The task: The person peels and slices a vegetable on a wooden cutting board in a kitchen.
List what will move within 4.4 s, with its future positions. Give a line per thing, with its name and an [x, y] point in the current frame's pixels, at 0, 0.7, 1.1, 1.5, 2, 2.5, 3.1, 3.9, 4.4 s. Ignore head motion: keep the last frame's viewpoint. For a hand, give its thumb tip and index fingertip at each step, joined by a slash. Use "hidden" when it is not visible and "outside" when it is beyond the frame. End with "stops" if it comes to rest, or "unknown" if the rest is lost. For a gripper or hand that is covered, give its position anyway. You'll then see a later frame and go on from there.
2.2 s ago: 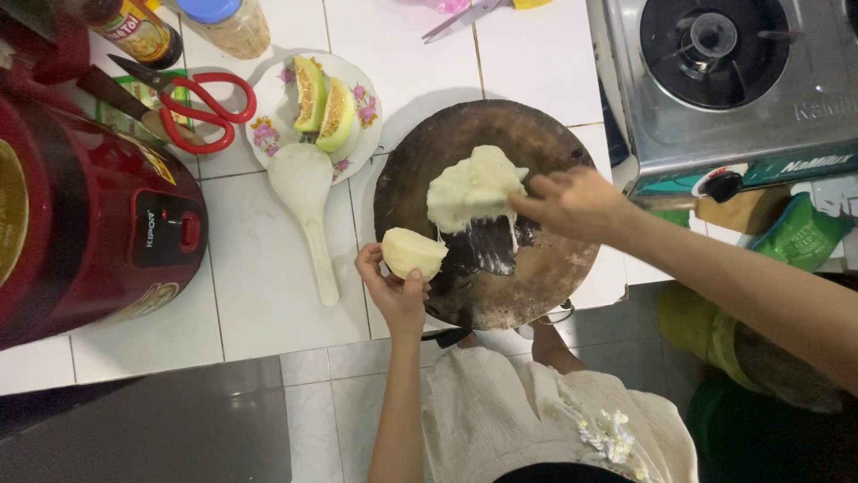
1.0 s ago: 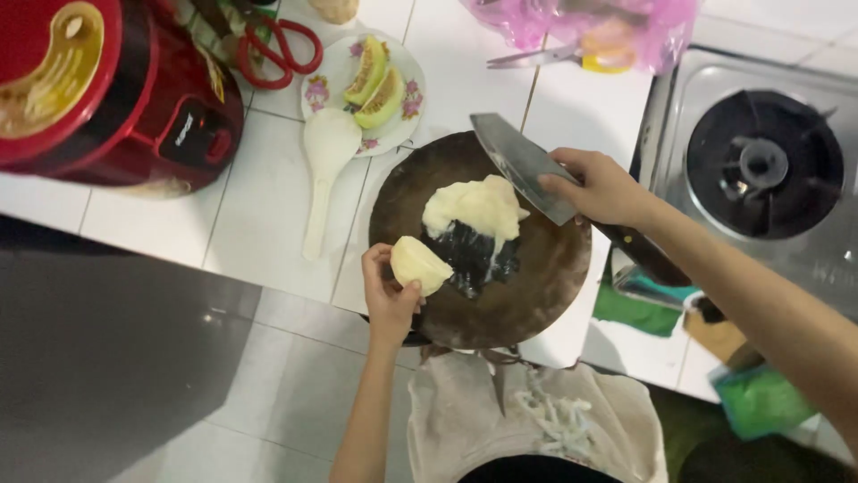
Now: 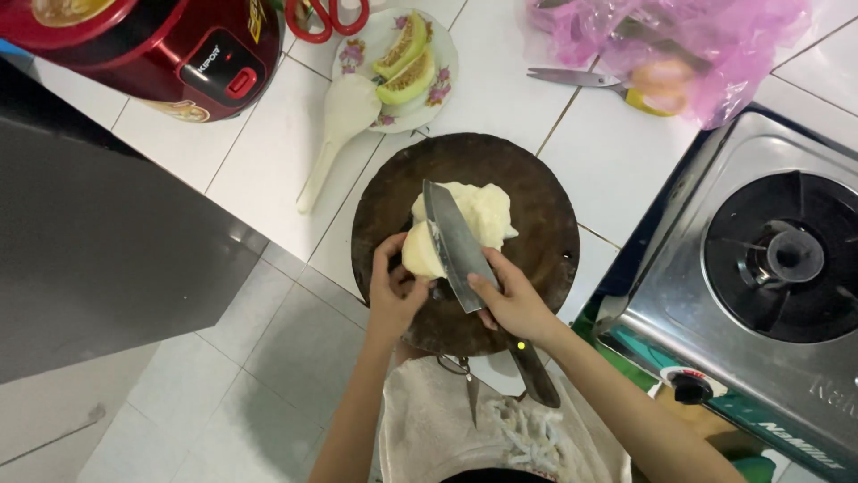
large kitchen knife with wooden handle: [477, 282] [481, 295] [475, 298] [476, 303] [507, 298] [491, 294] [485, 300] [467, 309] [471, 306]
peeled pale yellow vegetable chunk: [424, 251] [421, 272] [424, 262] [429, 273] [416, 279] [416, 260] stops
left hand: [427, 275]/[406, 238] [422, 283]/[401, 260] [433, 274]/[397, 247] [442, 295]/[407, 253] [431, 302]/[386, 254] [417, 273]/[399, 240] [412, 263]/[400, 241] [409, 261]/[400, 238] [410, 268]/[402, 244]
right hand: [470, 278]/[465, 256] [475, 292]/[466, 276] [467, 297]/[465, 272] [475, 313]/[473, 283] [503, 301]/[508, 282] [486, 297]/[492, 302] [486, 301]/[477, 315] [465, 307]/[465, 318] [472, 307]/[472, 310]

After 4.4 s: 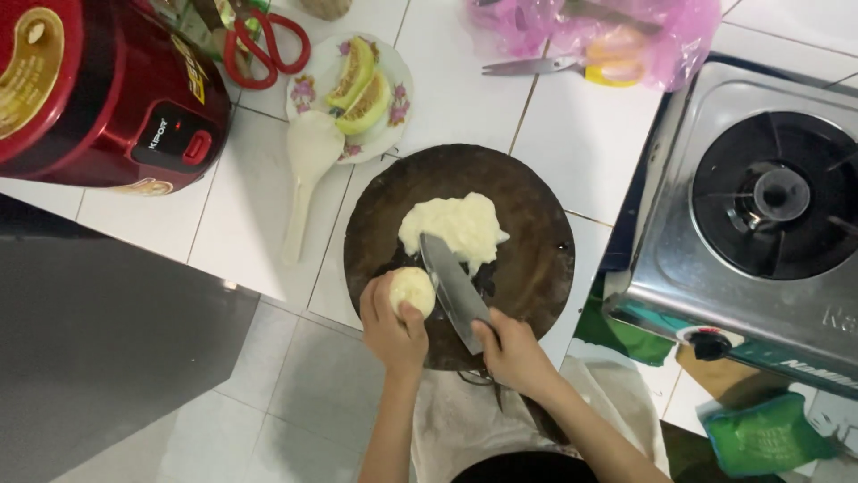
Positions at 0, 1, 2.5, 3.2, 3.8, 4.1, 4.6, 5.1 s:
large kitchen knife with wooden handle: [473, 322] [478, 304] [469, 320] [508, 288] [487, 250] [499, 277] [472, 325] [472, 327]
left hand: [404, 300]/[391, 276] [401, 298]/[389, 275] [404, 302]/[389, 277] [433, 307]/[388, 275] [434, 301]/[384, 277] [422, 299]/[387, 274] [414, 298]/[391, 276] [414, 296]/[391, 274]
right hand: [474, 323]/[476, 326] [465, 287]/[473, 276] [458, 302]/[475, 308] [501, 282]/[518, 277] [493, 257]/[503, 253] [492, 282]/[503, 273] [461, 313]/[476, 316] [463, 314]/[480, 318]

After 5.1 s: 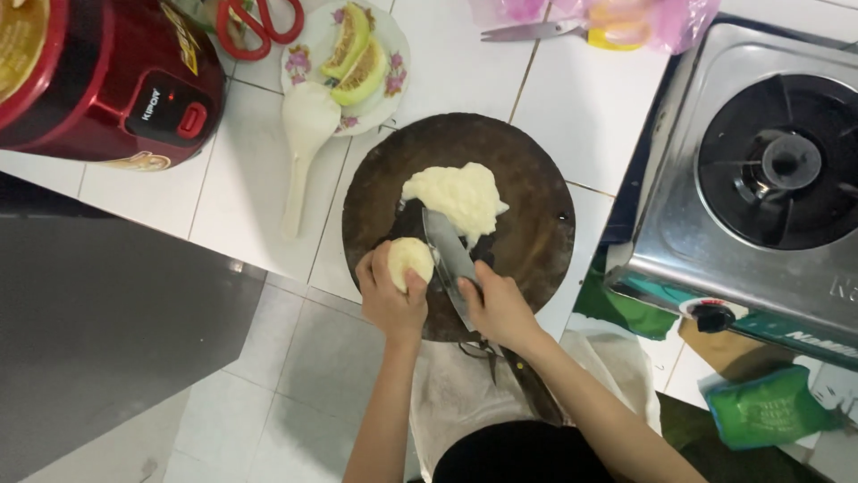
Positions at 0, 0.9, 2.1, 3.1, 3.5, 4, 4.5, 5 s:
large kitchen knife with wooden handle: [471, 295] [470, 293] [458, 292] [460, 292] [466, 290] [470, 290] [463, 283] [461, 279]
right hand: [460, 282]/[478, 286] [458, 279]/[478, 285] [449, 280]/[464, 280] [452, 282]/[468, 283] [453, 279]/[471, 288] [460, 272]/[477, 271] [452, 264]/[470, 267] [449, 261]/[465, 259]

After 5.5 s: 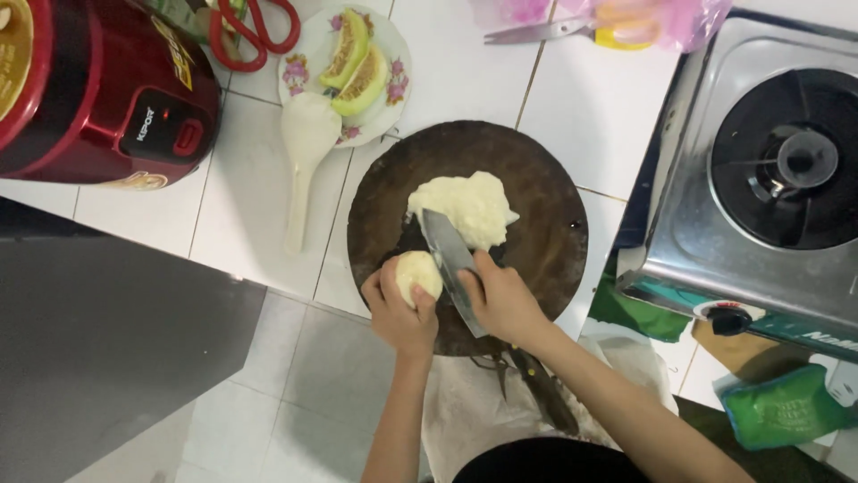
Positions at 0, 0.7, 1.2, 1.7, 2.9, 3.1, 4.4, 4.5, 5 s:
right hand: [461, 275]/[479, 275] [467, 275]/[484, 276] [464, 273]/[482, 275] [467, 276]/[485, 276] [452, 278]/[468, 274] [458, 259]/[470, 253] [456, 271]/[471, 268] stops

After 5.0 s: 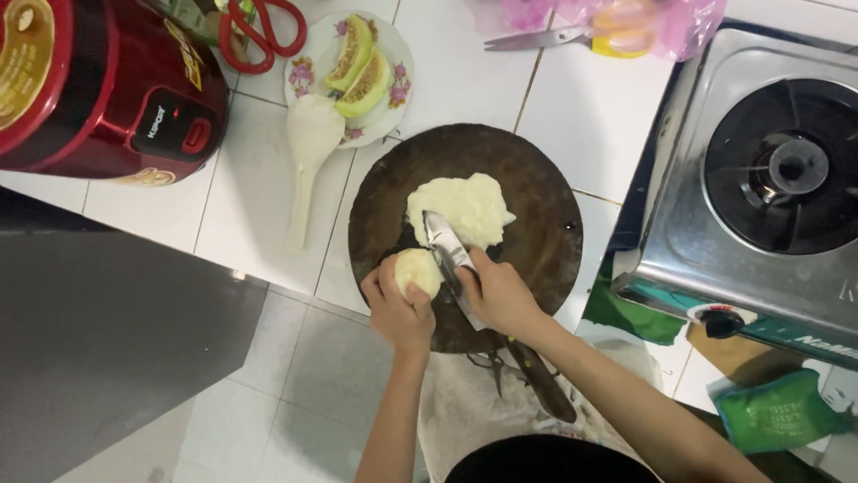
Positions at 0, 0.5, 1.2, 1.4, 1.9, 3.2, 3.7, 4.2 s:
right hand: [458, 272]/[474, 272] [458, 273]/[474, 272] [459, 275]/[475, 274] [457, 275]/[474, 275] [461, 278]/[479, 278] [459, 267]/[468, 256] [465, 267]/[480, 265] [466, 274]/[483, 272]

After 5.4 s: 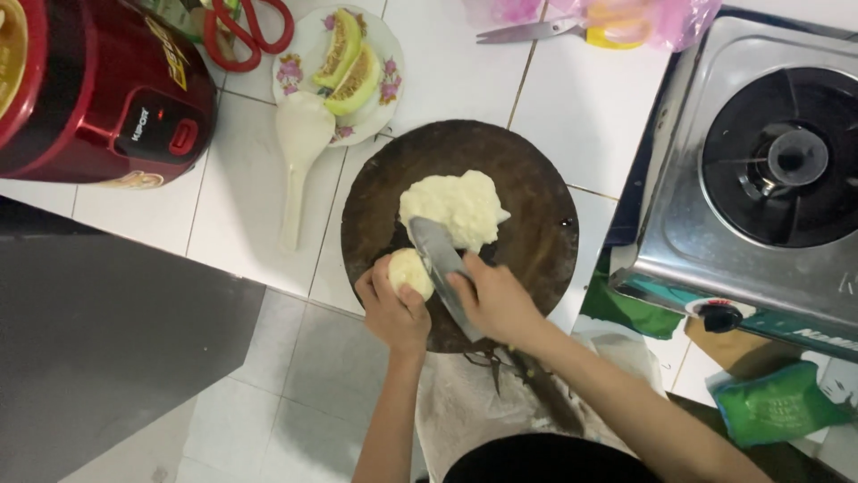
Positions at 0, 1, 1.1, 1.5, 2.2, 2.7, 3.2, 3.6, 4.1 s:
large kitchen knife with wooden handle: [465, 298] [473, 294] [468, 302] [477, 296] [470, 303] [520, 253] [518, 270] [511, 243] [505, 275]
right hand: [451, 277]/[468, 278] [459, 275]/[476, 277] [457, 281]/[472, 280] [463, 277]/[480, 279] [458, 284]/[474, 281] [507, 242]/[521, 244] [517, 276]/[524, 271] [520, 254]/[529, 250] [515, 289]/[517, 276]

